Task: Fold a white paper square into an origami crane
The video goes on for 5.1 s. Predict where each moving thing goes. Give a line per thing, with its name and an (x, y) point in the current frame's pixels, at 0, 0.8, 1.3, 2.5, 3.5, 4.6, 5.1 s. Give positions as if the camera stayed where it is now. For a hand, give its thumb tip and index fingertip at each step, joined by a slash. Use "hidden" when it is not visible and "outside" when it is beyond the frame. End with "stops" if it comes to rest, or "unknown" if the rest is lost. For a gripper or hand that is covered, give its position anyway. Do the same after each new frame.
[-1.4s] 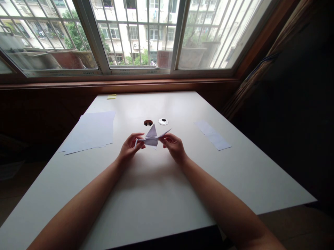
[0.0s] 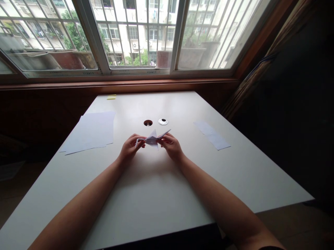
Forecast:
left hand: (145, 142)/(147, 140) (145, 142)/(147, 140) (143, 141)/(145, 139) (144, 142)/(142, 143) (143, 140)/(143, 140) (142, 140)/(141, 134) (148, 146)/(148, 140)

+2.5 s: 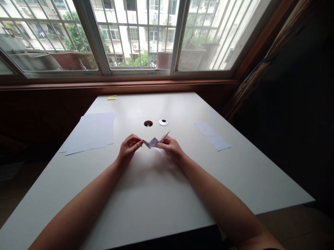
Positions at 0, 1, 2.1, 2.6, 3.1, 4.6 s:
left hand: (144, 142)/(142, 143) (143, 140)/(143, 141) (142, 140)/(141, 135) (148, 147)/(148, 140) (147, 145)/(147, 144) (145, 143)/(145, 143)

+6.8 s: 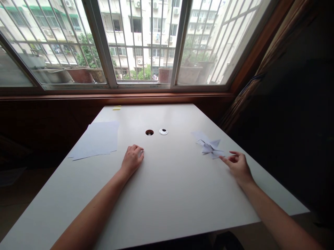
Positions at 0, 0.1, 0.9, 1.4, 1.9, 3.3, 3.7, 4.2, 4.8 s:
left hand: (143, 153)/(145, 151) (143, 153)/(145, 151) (149, 180)/(151, 156) unknown
right hand: (222, 156)/(231, 153) (223, 160)/(231, 157) (162, 181)/(157, 157) unknown

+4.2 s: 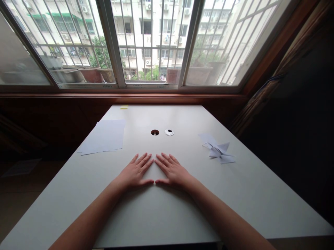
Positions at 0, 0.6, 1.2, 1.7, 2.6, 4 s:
white origami crane: (218, 151) (218, 151) (218, 151) (218, 151) (218, 151) (160, 156)

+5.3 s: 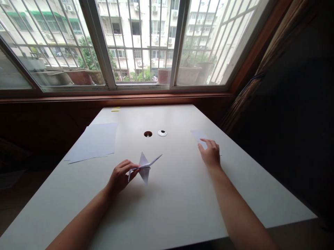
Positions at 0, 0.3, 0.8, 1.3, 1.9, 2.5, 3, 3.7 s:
white origami crane: (144, 167) (144, 168) (144, 169) (144, 167) (145, 168) (146, 168) (148, 170) (149, 163)
white paper strip: (203, 142) (206, 143) (173, 151) (158, 168) (159, 166) (155, 165) (151, 163) (145, 152)
right hand: (200, 145)/(200, 140) (205, 149)/(209, 145) (182, 160)/(181, 146) (168, 173)/(160, 156) (167, 170)/(171, 162) (164, 161)/(158, 162) (154, 172)/(155, 152) (154, 165)/(156, 162)

